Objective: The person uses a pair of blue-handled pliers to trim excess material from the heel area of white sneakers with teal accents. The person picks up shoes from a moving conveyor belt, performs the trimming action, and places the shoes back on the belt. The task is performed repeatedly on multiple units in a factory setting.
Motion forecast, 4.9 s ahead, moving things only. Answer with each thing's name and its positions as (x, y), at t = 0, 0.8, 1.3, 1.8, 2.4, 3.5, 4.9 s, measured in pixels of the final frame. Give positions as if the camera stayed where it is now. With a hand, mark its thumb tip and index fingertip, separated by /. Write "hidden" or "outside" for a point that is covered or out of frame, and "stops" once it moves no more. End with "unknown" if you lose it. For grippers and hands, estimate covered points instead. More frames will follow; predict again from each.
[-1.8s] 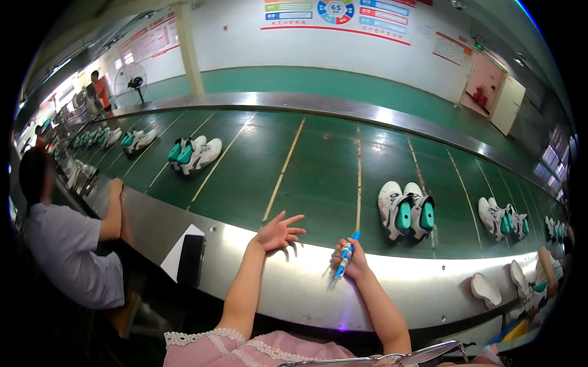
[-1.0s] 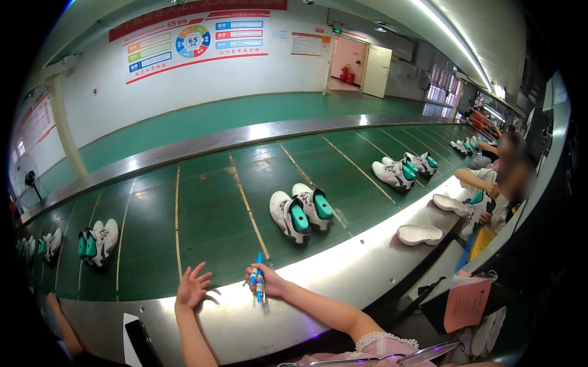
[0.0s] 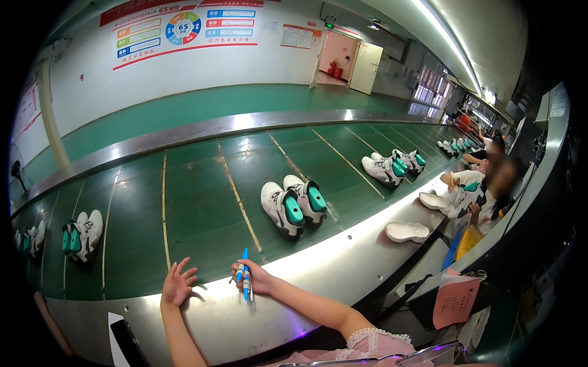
bunch of blue pen-like marking tools: (244, 273) (241, 276) (234, 273) (236, 273) (240, 273) (229, 267) (266, 344)
white sneaker with teal insert: (87, 236) (87, 236) (87, 236) (87, 236) (90, 237) (178, 322) (198, 358)
left hand: (174, 262)/(187, 258) (172, 263)/(185, 259) (139, 308)/(157, 296) outside (96, 251)/(75, 251) (199, 344)/(167, 331) (209, 333)/(193, 313)
right hand: (237, 260)/(240, 268) (234, 261)/(236, 269) (232, 253)/(227, 263) (235, 259)/(232, 263) (238, 270)/(232, 262) (228, 265)/(223, 258) (252, 343)/(288, 334)

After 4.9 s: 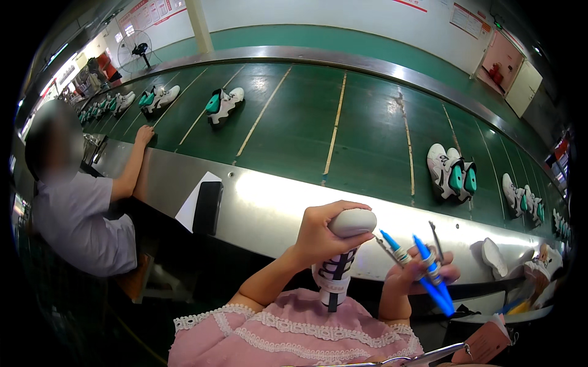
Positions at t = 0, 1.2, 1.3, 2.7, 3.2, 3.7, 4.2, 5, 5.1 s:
bunch of blue pen-like marking tools: (422, 265) (434, 267) (428, 263) (405, 270) (374, 293) (368, 292) (359, 292) (344, 287) (340, 281)
white sneaker with teal insert: (338, 255) (321, 215) (319, 213) (314, 233) (316, 236) (311, 236) (306, 234) (298, 232) (298, 230)
left hand: (369, 235)/(368, 210) (340, 183)/(333, 163) (330, 173)/(318, 156) (320, 276)/(328, 212) (326, 278)/(330, 215) (320, 278)/(324, 213) (313, 274)/(317, 212) (300, 270)/(305, 208) (300, 267)/(304, 205)
right hand: (417, 258)/(440, 265) (428, 262)/(444, 266) (416, 256)/(434, 254) (420, 260)/(407, 261) (383, 296)/(379, 286) (374, 296)/(374, 288) (365, 297)/(368, 288) (348, 292)/(354, 281) (340, 286)/(347, 272)

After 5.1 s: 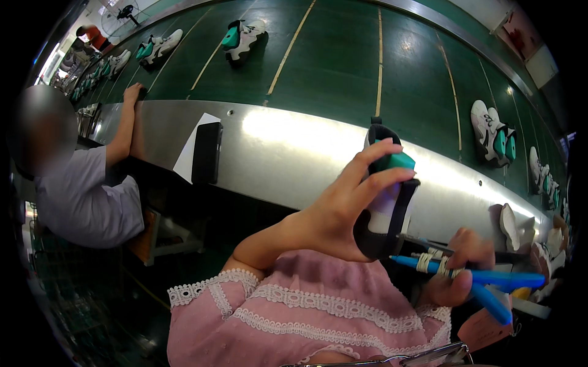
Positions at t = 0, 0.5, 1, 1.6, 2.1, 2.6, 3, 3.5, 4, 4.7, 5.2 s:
bunch of blue pen-like marking tools: (452, 270) (460, 196) (462, 192) (408, 199) (407, 197) (406, 196) (403, 188) (393, 176) (419, 186) (364, 243) (394, 170)
white sneaker with teal insert: (386, 197) (382, 154) (355, 195) (349, 86) (355, 63) stops
white sneaker with teal insert: (243, 39) (243, 39) (243, 39) (243, 39) (243, 39) (265, 64) (307, 136) (310, 146) (303, 201) (306, 199) (302, 162)
left hand: (389, 243)/(413, 173) (388, 199)/(397, 105) (356, 242)/(368, 194) (352, 137)/(361, 104) (257, 49)/(228, 32) (253, 72)/(244, 55) (299, 173)/(280, 139) (333, 110)/(326, 109) (335, 189)/(324, 151) (337, 183)/(332, 147) (331, 134)/(314, 103)
right hand: (460, 279)/(453, 256) (448, 187)/(450, 183) (478, 182)/(467, 182) (427, 188)/(419, 193) (423, 188)/(415, 192) (423, 187)/(414, 190) (421, 183)/(413, 181) (392, 173)/(398, 165) (416, 184)/(432, 173) (362, 248)/(391, 250) (395, 163)/(405, 153)

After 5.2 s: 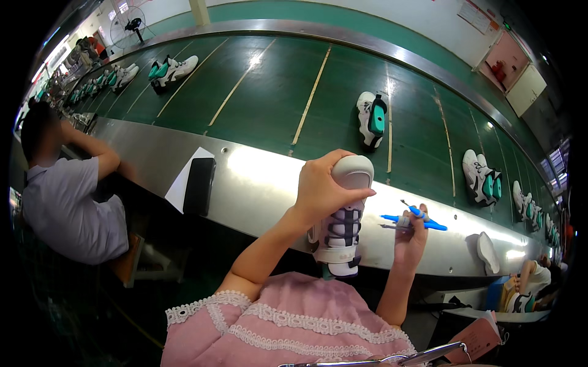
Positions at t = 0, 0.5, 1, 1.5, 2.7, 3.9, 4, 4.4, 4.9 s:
bunch of blue pen-like marking tools: (411, 220) (403, 221) (429, 227) (405, 263) (427, 251) (385, 264) (386, 263) (383, 280) (351, 280)
white sneaker with teal insert: (344, 217) (346, 228) (342, 236) (334, 236) (323, 244) (295, 214) (294, 215) (294, 219) (286, 216)
left hand: (372, 193)/(358, 165) (377, 212)/(366, 180) (375, 225)/(370, 194) (370, 223)/(367, 193) (366, 231)/(365, 200) (288, 264)/(291, 282) (288, 266)/(294, 275) (308, 264)/(318, 201) (308, 266)/(311, 196)
right hand: (413, 214)/(419, 205) (417, 213)/(412, 210) (451, 226)/(443, 219) (400, 262)/(424, 272) (421, 245)/(446, 246) (401, 253)/(387, 257) (403, 253)/(389, 257) (404, 272)/(384, 267) (368, 283)/(359, 269)

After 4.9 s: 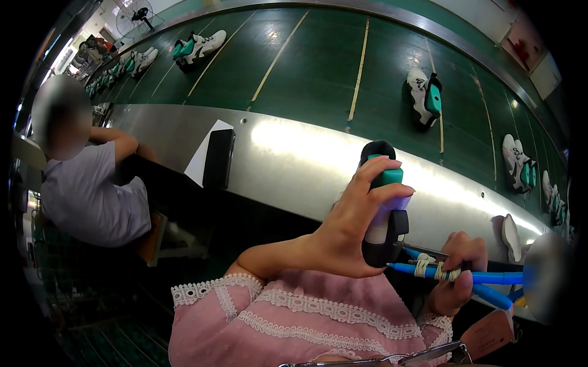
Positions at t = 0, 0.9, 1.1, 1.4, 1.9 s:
bunch of blue pen-like marking tools: (446, 272) (434, 269) (431, 265) (430, 268) (436, 205)
white sneaker with teal insert: (383, 209) (369, 203) (365, 200) (361, 199) (363, 161)
left hand: (393, 256)/(412, 188) (377, 249)/(397, 182) (373, 248)/(392, 179) (368, 246)/(386, 176) (375, 203)/(376, 111)
right hand: (465, 277)/(448, 260) (452, 279)/(437, 256) (450, 272)/(434, 253) (442, 273)/(430, 253) (408, 192)/(419, 190)

